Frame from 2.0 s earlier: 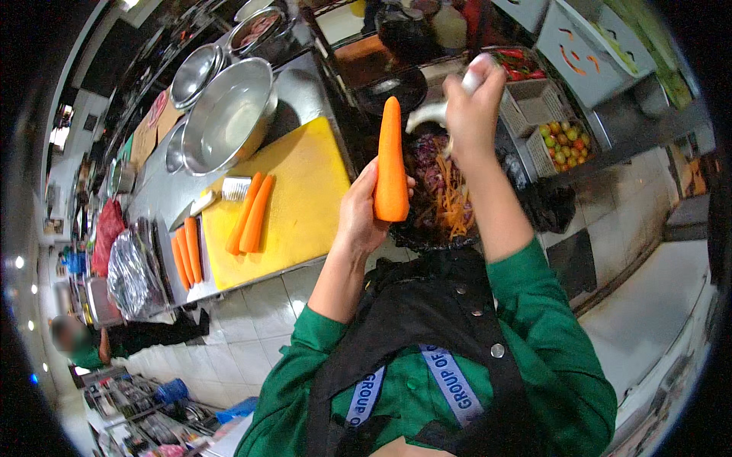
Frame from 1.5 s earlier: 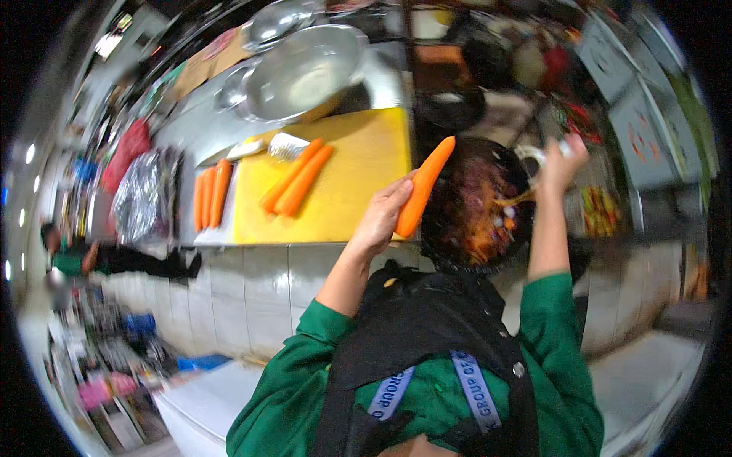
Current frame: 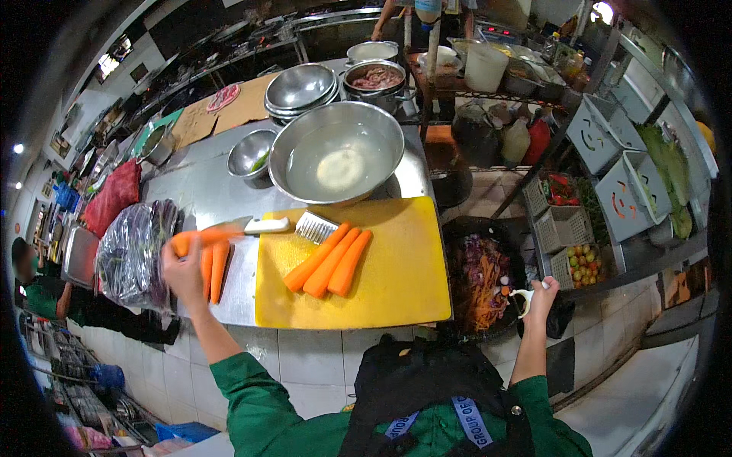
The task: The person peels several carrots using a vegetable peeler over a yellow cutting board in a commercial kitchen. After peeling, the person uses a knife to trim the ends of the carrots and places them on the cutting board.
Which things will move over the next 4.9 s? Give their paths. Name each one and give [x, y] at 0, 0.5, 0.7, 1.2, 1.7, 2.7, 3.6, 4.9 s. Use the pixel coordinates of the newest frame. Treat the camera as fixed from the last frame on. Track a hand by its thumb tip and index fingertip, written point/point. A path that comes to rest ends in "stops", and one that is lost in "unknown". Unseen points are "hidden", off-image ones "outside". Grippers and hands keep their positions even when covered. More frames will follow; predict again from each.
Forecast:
white vegetable peeler: [531, 294] [521, 273] [512, 261] [532, 230] [521, 264] [531, 207] [520, 171] [482, 229]
long orange carrot: [204, 239] [355, 236] [478, 249] [529, 265] [501, 265] [519, 289] [330, 322] [347, 325]
left hand: [195, 240]/[183, 240] [333, 240]/[362, 229] [438, 246]/[464, 245] [487, 262]/[503, 269] [471, 262]/[484, 268] [489, 286]/[491, 277] [363, 316]/[340, 287] [367, 324]/[354, 298]
right hand: [534, 280]/[544, 277] [522, 257]/[533, 246] [511, 243]/[526, 230] [536, 215]/[551, 202] [523, 245]/[535, 236] [533, 199]/[542, 192] [519, 163]/[528, 127] [470, 236]/[461, 226]

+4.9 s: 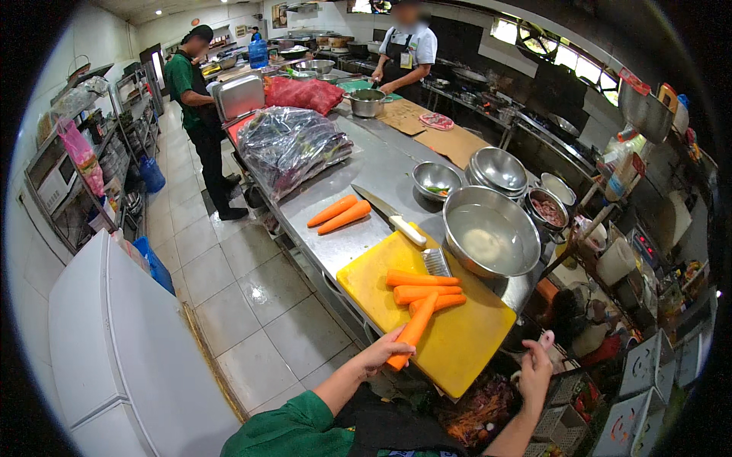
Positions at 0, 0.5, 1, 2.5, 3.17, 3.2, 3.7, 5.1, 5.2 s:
white vegetable peeler: [534, 356] [512, 360] [536, 397] [479, 355] [483, 356] [482, 356] [482, 349] [481, 343] [482, 341]
long orange carrot: [414, 330] [416, 335] [463, 331] [371, 261] [375, 264] [375, 264] [378, 260] [378, 250] [379, 249]
left hand: [415, 347]/[418, 325] [418, 352]/[420, 331] [463, 347]/[467, 331] [380, 281]/[367, 258] [382, 284]/[369, 262] stops
right hand: [524, 355]/[524, 344] [507, 347]/[503, 344] [540, 378]/[539, 375] [475, 348]/[479, 345] [478, 350]/[481, 349] [477, 350]/[480, 349] [479, 340]/[482, 341] [481, 330]/[486, 326] [482, 332]/[487, 326]

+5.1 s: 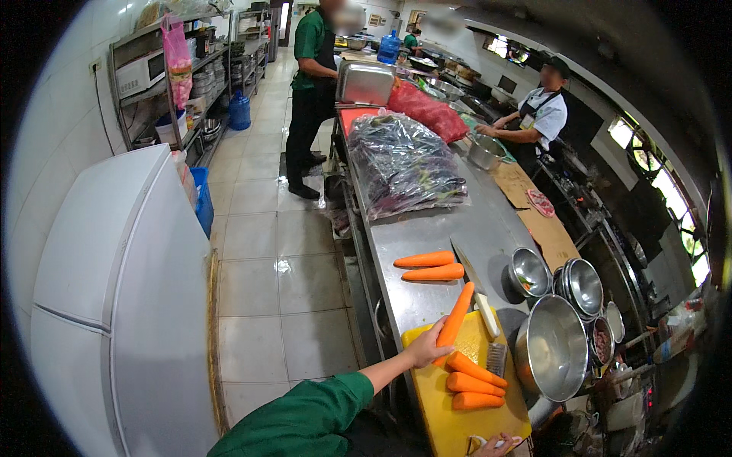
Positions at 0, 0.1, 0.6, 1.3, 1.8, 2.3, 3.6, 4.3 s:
white vegetable peeler: [492, 444] [493, 443] [486, 443] [487, 444] [488, 436] [493, 435] outside outside
long orange carrot: [454, 323] [454, 322] [445, 320] [447, 320] [450, 314] [454, 314] outside outside
right hand: [499, 434]/[504, 432] [498, 435]/[504, 431] [489, 438]/[495, 436] [489, 440]/[496, 437] [490, 431]/[497, 428] [495, 429]/[502, 425] outside outside

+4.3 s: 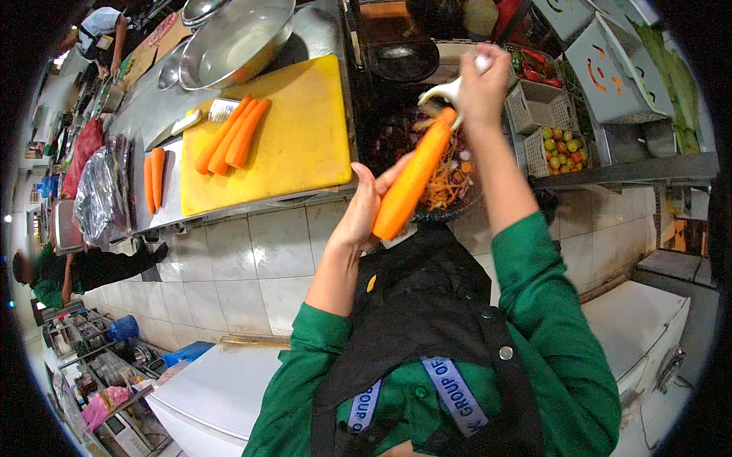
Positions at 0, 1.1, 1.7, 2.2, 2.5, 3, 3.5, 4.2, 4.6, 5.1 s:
white vegetable peeler: [457, 87] [450, 142] [462, 129] [379, 61] [303, 123] [291, 123] [347, 110] [332, 208] [384, 148] [418, 134]
long orange carrot: [414, 175] [411, 135] [383, 120] [240, 238] [233, 268] [221, 253] [229, 262] [244, 225] [284, 194] [296, 183]
left hand: [351, 163]/[410, 159] [438, 177]/[390, 138] [398, 161]/[362, 130] [256, 232]/[250, 222] [244, 262]/[233, 256] [235, 250]/[228, 244] [235, 254]/[236, 247] [254, 228]/[250, 219] [294, 196]/[294, 190] [299, 190]/[309, 179]
right hand: [464, 57]/[477, 51] [442, 158]/[439, 151] [452, 141]/[447, 135] [406, 47]/[357, 45] [334, 62]/[303, 55] [286, 80]/[276, 50] [313, 132]/[296, 133] [361, 211]/[332, 218] [389, 165]/[372, 160] [411, 144]/[392, 119]

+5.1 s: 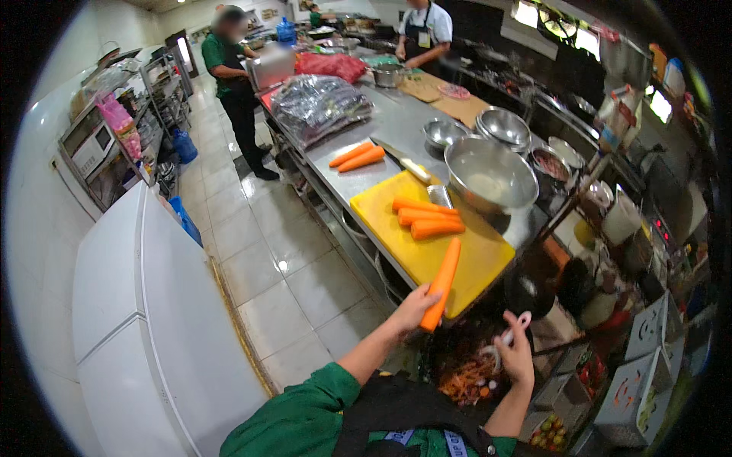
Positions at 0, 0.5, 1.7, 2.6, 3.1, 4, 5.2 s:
white vegetable peeler: [508, 336] [494, 311] [524, 323] [532, 337] [537, 338] [537, 325] [499, 326]
long orange carrot: [441, 284] [476, 287] [502, 333] [493, 341] [486, 326] [494, 313] [492, 298]
left hand: [442, 289]/[445, 291] [463, 283]/[485, 292] [491, 325]/[504, 334] [484, 318]/[495, 328] [482, 321]/[485, 334] [482, 303]/[495, 323] [480, 292]/[495, 305]
right hand: [500, 337]/[506, 315] [505, 289]/[513, 282] [537, 311]/[542, 308] [542, 325]/[547, 323] [547, 329]/[552, 324] [546, 311]/[553, 309] [514, 310]/[523, 304]

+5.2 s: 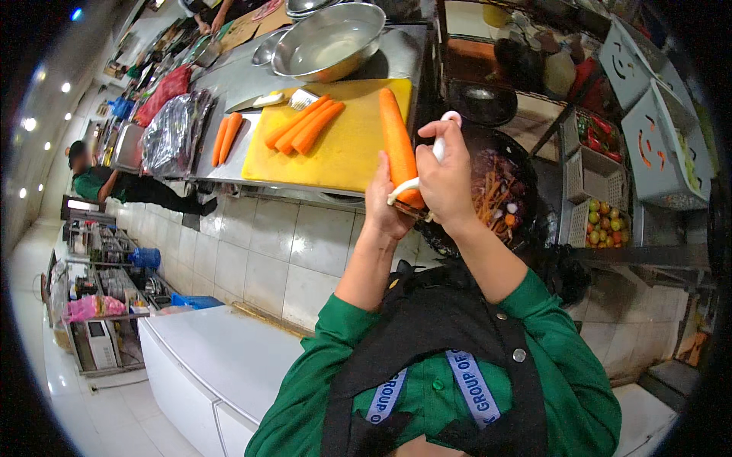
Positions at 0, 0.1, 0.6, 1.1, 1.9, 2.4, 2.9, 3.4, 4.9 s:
white vegetable peeler: [424, 171] [432, 152] [441, 169] [489, 146] [466, 168] [513, 100] [486, 110] [472, 128] [304, 174]
long orange carrot: [399, 149] [410, 153] [427, 165] [427, 168] [426, 168] [440, 175] [453, 180] [442, 189] [289, 161]
left hand: [379, 154]/[411, 151] [389, 160]/[421, 158] [409, 168]/[433, 170] [405, 167]/[434, 176] [409, 165]/[437, 171] [417, 172]/[445, 173] [437, 174]/[453, 163] [428, 181]/[442, 173] [290, 168]/[277, 131]
right hand: [427, 143]/[430, 130] [437, 120]/[440, 107] [450, 135]/[451, 124] [488, 129]/[493, 122] [468, 140]/[473, 135] [516, 86]/[519, 83] [493, 97]/[495, 93] [474, 114]/[476, 107] [294, 165]/[306, 140]

